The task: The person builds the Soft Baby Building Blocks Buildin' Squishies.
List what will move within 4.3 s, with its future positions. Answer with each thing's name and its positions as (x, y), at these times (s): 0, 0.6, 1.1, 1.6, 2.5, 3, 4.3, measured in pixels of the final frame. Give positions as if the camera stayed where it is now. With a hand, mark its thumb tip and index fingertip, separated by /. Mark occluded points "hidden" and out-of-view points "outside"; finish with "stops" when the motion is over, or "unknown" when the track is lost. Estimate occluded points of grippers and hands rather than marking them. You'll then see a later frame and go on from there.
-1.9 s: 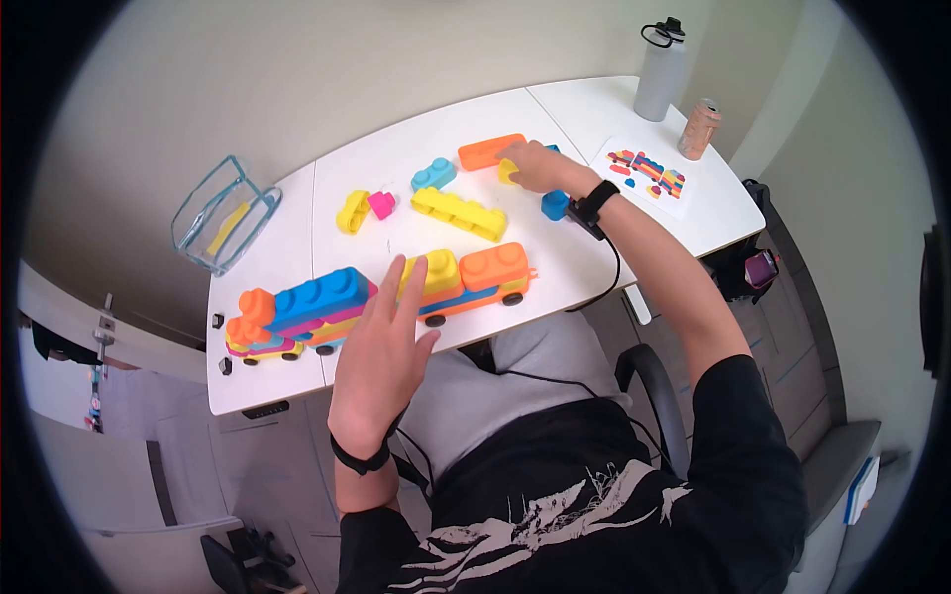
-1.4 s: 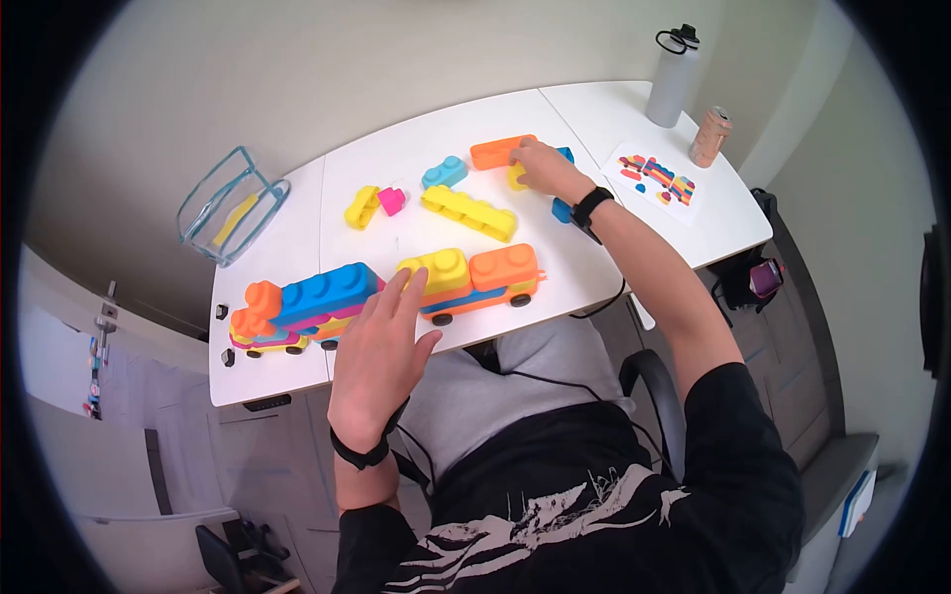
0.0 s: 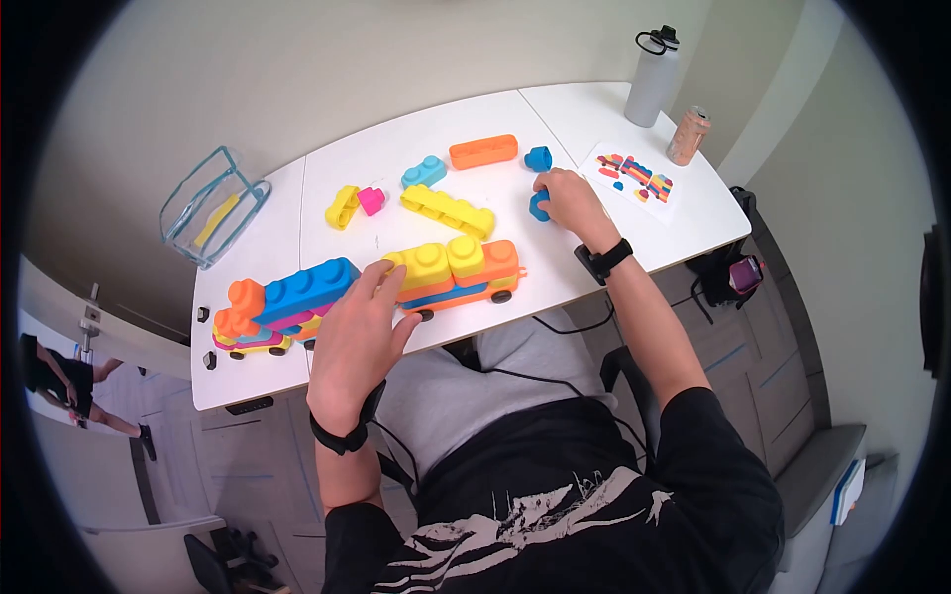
small blue block: (541, 205) (500, 241) (499, 245) stops
light blue two-stud block: (423, 172) (423, 172) (423, 172) (423, 172) (427, 165) (448, 223) (445, 243)
left hand: (411, 314)/(397, 267) (412, 316)/(398, 266) (414, 327)/(402, 273) (411, 325)/(396, 278) (410, 326)/(399, 274) (368, 310)/(382, 275) (398, 295)/(410, 232)
right hand: (543, 203)/(540, 187) (515, 235)/(502, 215) (509, 244)/(495, 225) (470, 152)/(460, 142) (440, 159)/(434, 148) (476, 216)/(466, 195) (460, 234)/(450, 217)

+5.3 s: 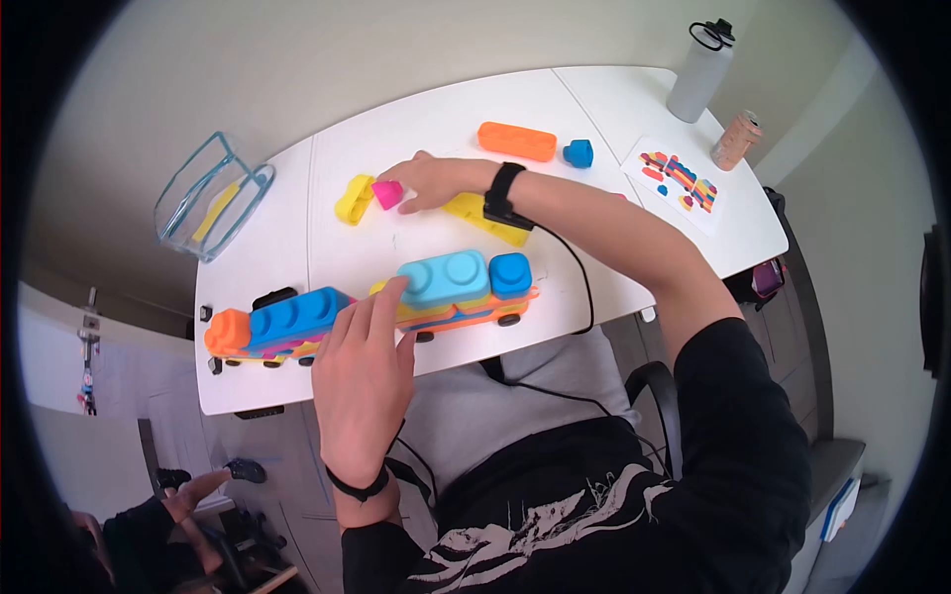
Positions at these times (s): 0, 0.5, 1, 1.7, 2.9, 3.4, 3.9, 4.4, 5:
small pink block: (388, 193) (391, 196) (394, 206) (527, 253) (517, 276) (615, 239) (624, 237) (615, 239) (612, 249)
multicolored toy block train: (369, 315) (369, 314) (369, 313) (354, 325) (357, 327) (412, 304) (436, 298) (428, 300) (429, 304)
left hand: (408, 329)/(401, 275) (411, 338)/(402, 274) (415, 338)/(404, 273) (414, 339)/(400, 278) (417, 339)/(407, 273) (441, 373)/(442, 316) (467, 373)/(472, 316) (462, 379)/(463, 319) (465, 384)/(463, 323)
right hand: (402, 209)/(382, 181) (404, 199)/(380, 180) (403, 213)/(394, 188) (527, 259)/(520, 200) (520, 281)/(509, 233) (615, 245)/(605, 195) (611, 246)/(604, 200) (603, 251)/(594, 203) (592, 248)/(573, 210)

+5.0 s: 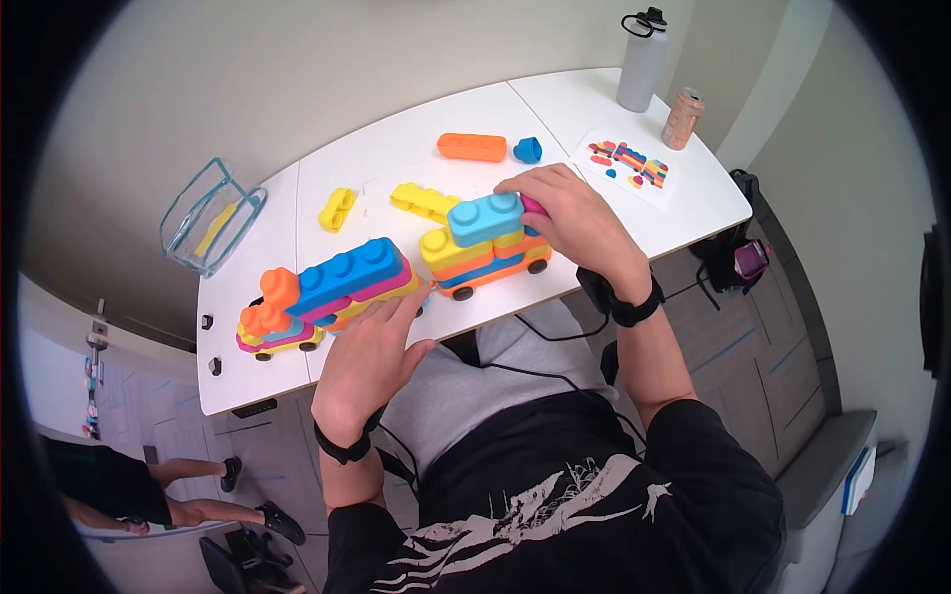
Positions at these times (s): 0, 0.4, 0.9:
small pink block: (532, 206) (549, 198) (588, 188)
left hand: (429, 340)/(423, 286) (426, 345)/(420, 289) (230, 318)/(226, 301)
right hand: (528, 217)/(506, 187) (547, 208)/(524, 177) (576, 201)/(557, 166)

